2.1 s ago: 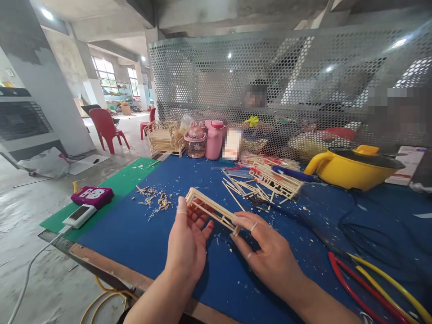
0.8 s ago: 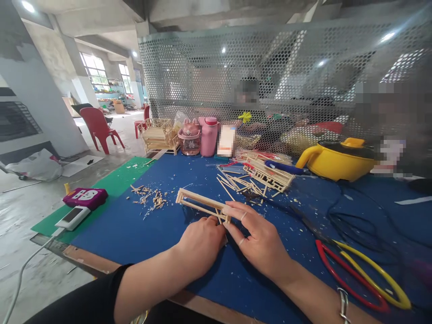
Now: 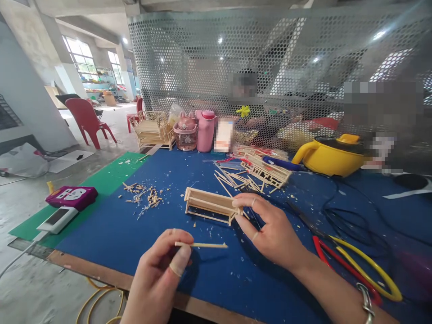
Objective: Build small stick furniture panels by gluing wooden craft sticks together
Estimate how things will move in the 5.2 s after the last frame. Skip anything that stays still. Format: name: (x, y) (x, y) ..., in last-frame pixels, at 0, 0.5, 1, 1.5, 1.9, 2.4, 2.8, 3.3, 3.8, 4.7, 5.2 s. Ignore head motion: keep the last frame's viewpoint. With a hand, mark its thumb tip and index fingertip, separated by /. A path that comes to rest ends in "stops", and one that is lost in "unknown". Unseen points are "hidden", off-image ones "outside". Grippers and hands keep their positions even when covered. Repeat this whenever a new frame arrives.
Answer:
wooden stick panel with rails: (211, 206) (211, 211) (207, 213) (204, 218) (201, 220) (198, 221) (199, 220) (206, 221) (206, 219) stops
single thin wooden stick: (201, 245) (216, 222) (207, 216) (204, 218) (201, 221) (198, 222) (199, 221) (206, 221) (206, 218) stops
left hand: (188, 245)/(193, 241) (196, 217)/(200, 213) (182, 208)/(193, 212) (179, 211)/(180, 203) (176, 215)/(178, 204) (201, 224)/(184, 212) (202, 224)/(203, 221) (212, 215)/(208, 218) (211, 214)/(207, 216) (182, 208)/(189, 207) (179, 208)/(184, 207)
right hand: (240, 215)/(234, 207) (231, 236)/(226, 216) (234, 223)/(229, 220) (230, 226)/(225, 224) (226, 227)/(220, 227) (224, 228)/(217, 229) (223, 228)/(219, 229) (233, 236)/(235, 215) (230, 234)/(233, 216) (231, 228)/(232, 211) (231, 229)/(232, 213)

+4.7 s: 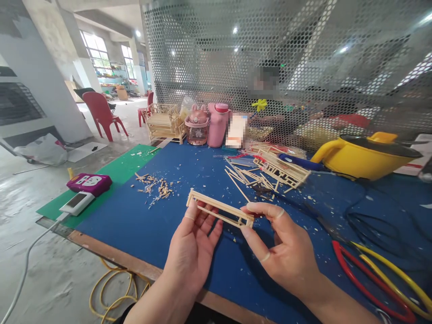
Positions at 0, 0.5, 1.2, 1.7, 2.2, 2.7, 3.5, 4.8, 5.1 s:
single thin wooden stick: (220, 208) (220, 211) (224, 222) (228, 225) (229, 242) (224, 230) (213, 208) stops
left hand: (195, 199)/(202, 200) (191, 199)/(196, 199) (196, 202)/(199, 196) (203, 199)/(204, 193) (201, 203)/(202, 196) (189, 200)/(199, 205) (204, 219)/(195, 195) (205, 226)/(206, 203) (200, 221)/(214, 203)
right hand: (246, 224)/(248, 206) (246, 225)/(248, 208) (246, 222)/(247, 207) (234, 251)/(221, 228) (249, 275)/(234, 275) unknown

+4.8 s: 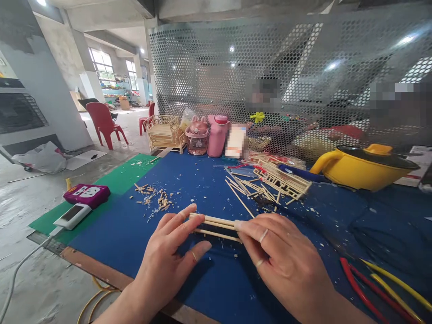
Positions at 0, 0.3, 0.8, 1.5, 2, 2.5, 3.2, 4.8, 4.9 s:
wooden stick panel with rails: (217, 228) (217, 227) (232, 231) (247, 234) (242, 232) (242, 233) (232, 221) (221, 216) (221, 217)
single thin wooden stick: (216, 221) (216, 221) (228, 228) (246, 239) (241, 235) (239, 238) (231, 223) (220, 218) (221, 218)
left hand: (206, 243)/(207, 218) (200, 237)/(215, 218) (222, 232)/(237, 219) (227, 236)/(244, 226) (219, 221)/(233, 211) (214, 222)/(227, 196) (215, 210)/(222, 206) (210, 211)/(207, 194) (209, 212)/(208, 197)
right hand: (247, 233)/(235, 226) (245, 229)/(236, 222) (244, 220)/(237, 209) (261, 246)/(261, 219) (263, 244)/(262, 220) (272, 228)/(258, 217) (251, 214)/(248, 220) (252, 208)/(248, 218) (256, 216)/(249, 226)

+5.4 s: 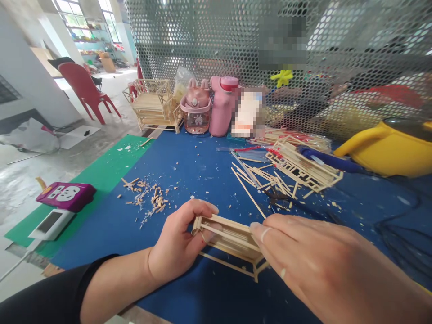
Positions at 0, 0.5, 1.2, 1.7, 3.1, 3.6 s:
left hand: (213, 228)/(213, 220) (205, 225)/(222, 222) (204, 224)/(221, 223) (204, 225)/(221, 223) (214, 234)/(218, 226) (213, 234)/(219, 225)
right hand: (293, 255)/(270, 266) (265, 235)/(267, 254) (273, 253)/(272, 237) (274, 256)/(270, 239) (283, 263)/(290, 241) (279, 264)/(287, 243)

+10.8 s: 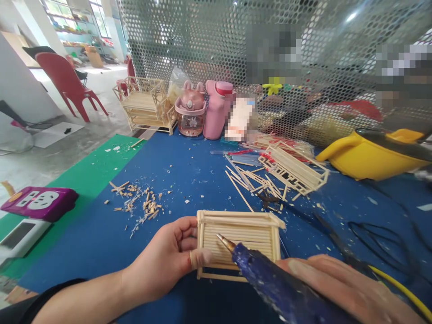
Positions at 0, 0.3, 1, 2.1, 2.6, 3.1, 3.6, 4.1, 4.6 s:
wooden stick panel with rails: (238, 245) (238, 251) (240, 258) (235, 246) (226, 243) (226, 244) (226, 245) (230, 242) (234, 242)
single thin wooden stick: (238, 221) (238, 223) (242, 228) (235, 217) (227, 213) (227, 215) (227, 215) (225, 211) (229, 211)
blue hot glue gun: hidden (268, 286) (250, 290) (267, 288) (280, 276) (275, 274) (275, 277) (408, 271) (323, 162)
left hand: (218, 253)/(218, 227) (215, 252)/(217, 232) (214, 248)/(223, 232) (210, 239)/(216, 223) (210, 236)/(209, 228) (209, 236)/(210, 230) (208, 239)/(210, 230) (207, 234)/(211, 225) (210, 235)/(217, 219)

